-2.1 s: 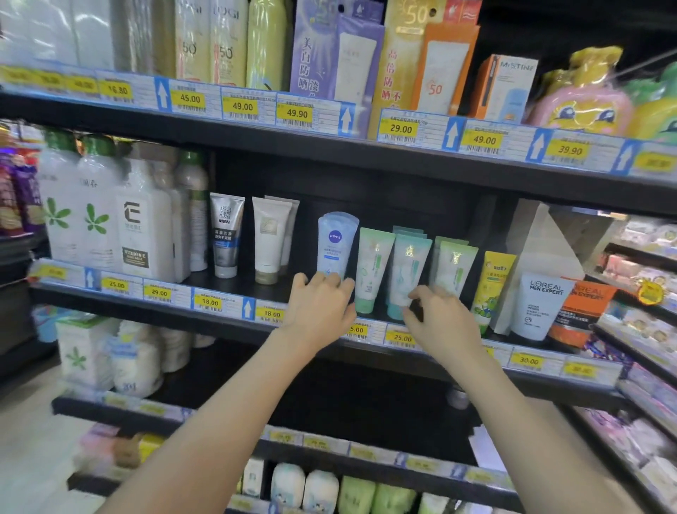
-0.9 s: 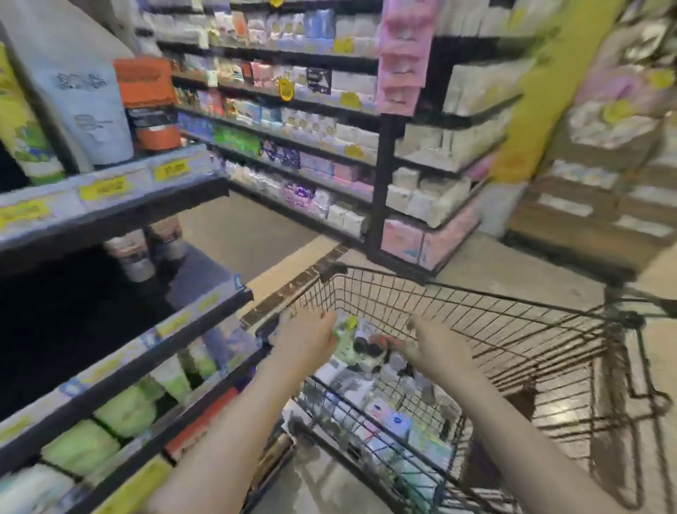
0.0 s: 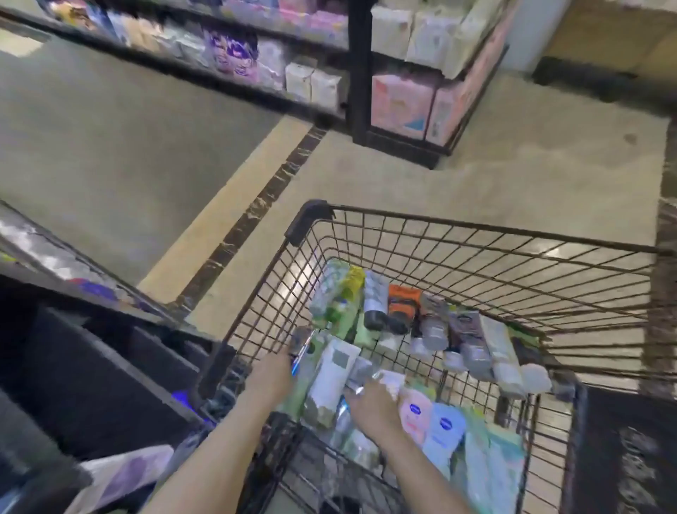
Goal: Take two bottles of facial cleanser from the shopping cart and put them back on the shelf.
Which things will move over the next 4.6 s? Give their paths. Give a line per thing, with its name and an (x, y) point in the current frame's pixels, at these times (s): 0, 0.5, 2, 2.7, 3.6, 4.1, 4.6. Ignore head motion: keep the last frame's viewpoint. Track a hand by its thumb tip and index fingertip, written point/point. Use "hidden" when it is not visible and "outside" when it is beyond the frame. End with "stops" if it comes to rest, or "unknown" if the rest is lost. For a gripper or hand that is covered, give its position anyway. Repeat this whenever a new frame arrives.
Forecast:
right hand: (347, 386)/(359, 385) (320, 372)/(336, 385) unknown

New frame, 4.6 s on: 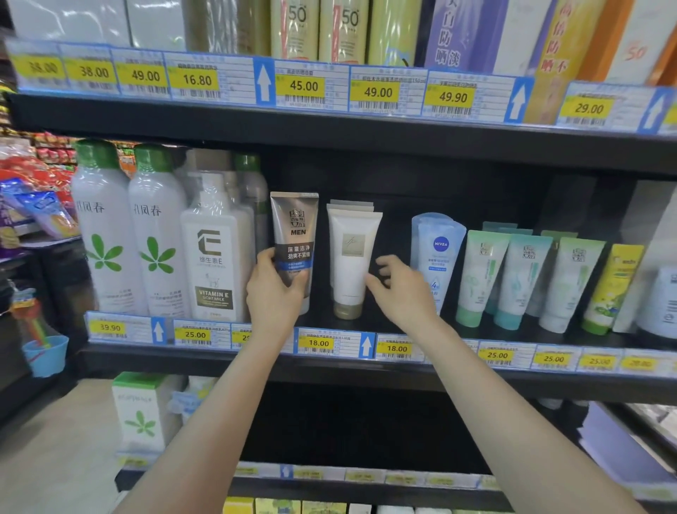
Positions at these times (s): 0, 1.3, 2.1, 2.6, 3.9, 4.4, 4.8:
left hand: (304, 270)/(280, 249) (305, 288)/(279, 269) (391, 300)/(382, 278) outside outside outside outside
right hand: (366, 272)/(378, 255) (389, 310)/(395, 314) (470, 322)/(479, 313) outside outside outside outside

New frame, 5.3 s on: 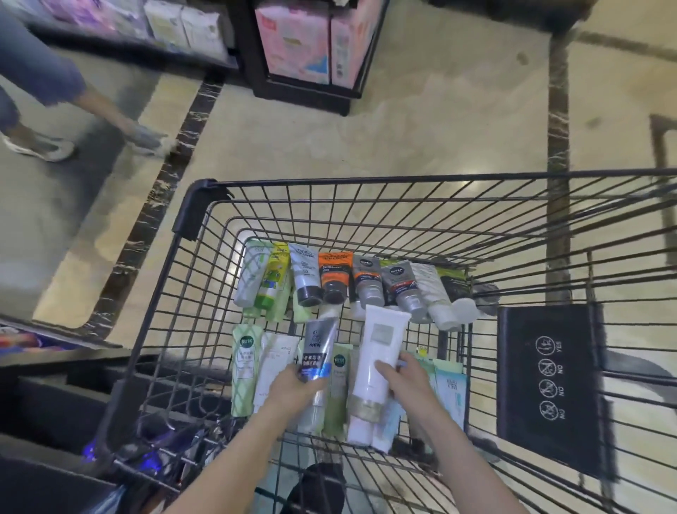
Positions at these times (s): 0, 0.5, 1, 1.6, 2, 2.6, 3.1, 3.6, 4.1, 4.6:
white tube with gold cap: (377, 362) (419, 385) hidden hidden hidden hidden hidden hidden hidden hidden
left hand: (332, 380)/(313, 370) (297, 400)/(287, 386) unknown
right hand: (373, 363)/(383, 353) (417, 384)/(415, 362) unknown

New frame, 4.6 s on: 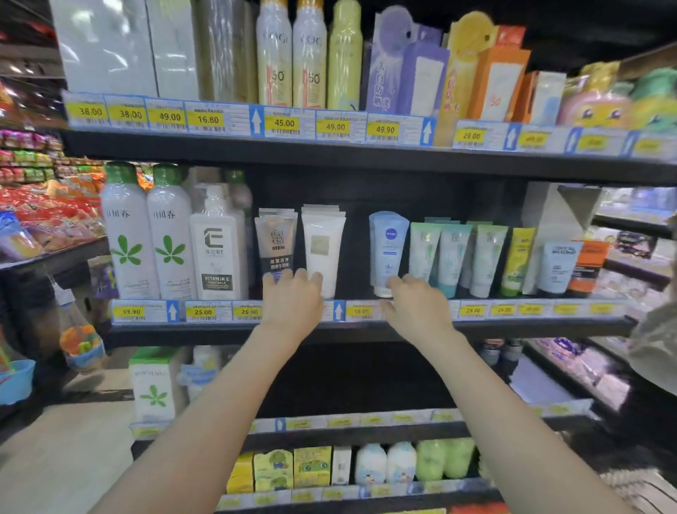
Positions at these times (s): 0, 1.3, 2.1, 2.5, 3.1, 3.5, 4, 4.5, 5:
pink Nivea tube: hidden hidden outside outside outside outside outside (656, 341) (564, 327)
blue Nivea tube: hidden hidden outside outside outside outside outside outside (641, 334)
left hand: (318, 289)/(310, 274) outside outside outside outside outside outside (670, 358)/(652, 343) (575, 346)/(552, 329)
right hand: (382, 293)/(389, 279) outside outside outside outside outside outside outside (643, 341)/(638, 337)

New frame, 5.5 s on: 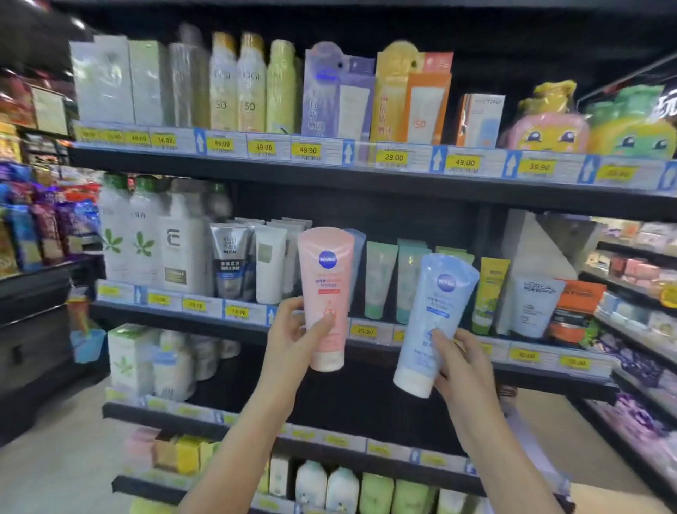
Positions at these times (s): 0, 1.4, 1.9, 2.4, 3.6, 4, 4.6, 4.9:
pink Nivea tube: (326, 298) (307, 272) stops
blue Nivea tube: (434, 323) (361, 272) (361, 272) (348, 274) (341, 276) stops
left hand: (336, 315)/(319, 301) (306, 285)/(293, 275) (305, 286)/(292, 278) (294, 324)/(288, 307) (297, 330)/(290, 312) (389, 330)/(391, 316) outside outside
right hand: (431, 332)/(431, 323) (355, 279)/(366, 272) (354, 281)/(365, 275) (342, 282)/(355, 276) (358, 298)/(371, 284) (445, 354)/(459, 338) outside outside

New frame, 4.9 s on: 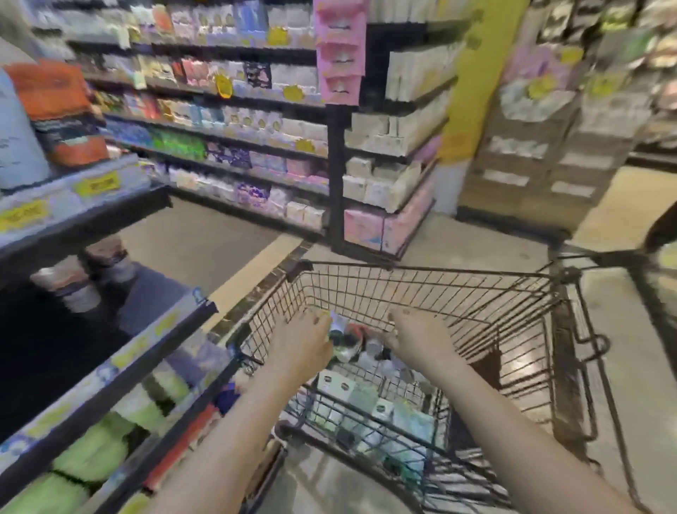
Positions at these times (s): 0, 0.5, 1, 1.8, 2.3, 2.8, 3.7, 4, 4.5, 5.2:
white and green tube: hidden (399, 437) (399, 437) (396, 424) (385, 341) (346, 231) (8, 160) outside hidden outside
white and teal tube: hidden (418, 445) (418, 445) (415, 441) (420, 356) (405, 238) (158, 135) outside outside outside
left hand: (332, 332)/(329, 311) (380, 366)/(381, 354) (395, 408)/(389, 404) (399, 421)/(392, 414) (388, 338)/(384, 335) (346, 230)/(341, 224) (13, 171)/outside outside unknown
right hand: (385, 327)/(391, 313) (435, 380)/(442, 377) (422, 424)/(431, 432) (411, 436)/(418, 447) (414, 352)/(420, 353) (399, 237)/(405, 234) (134, 152)/(147, 130) outside outside outside

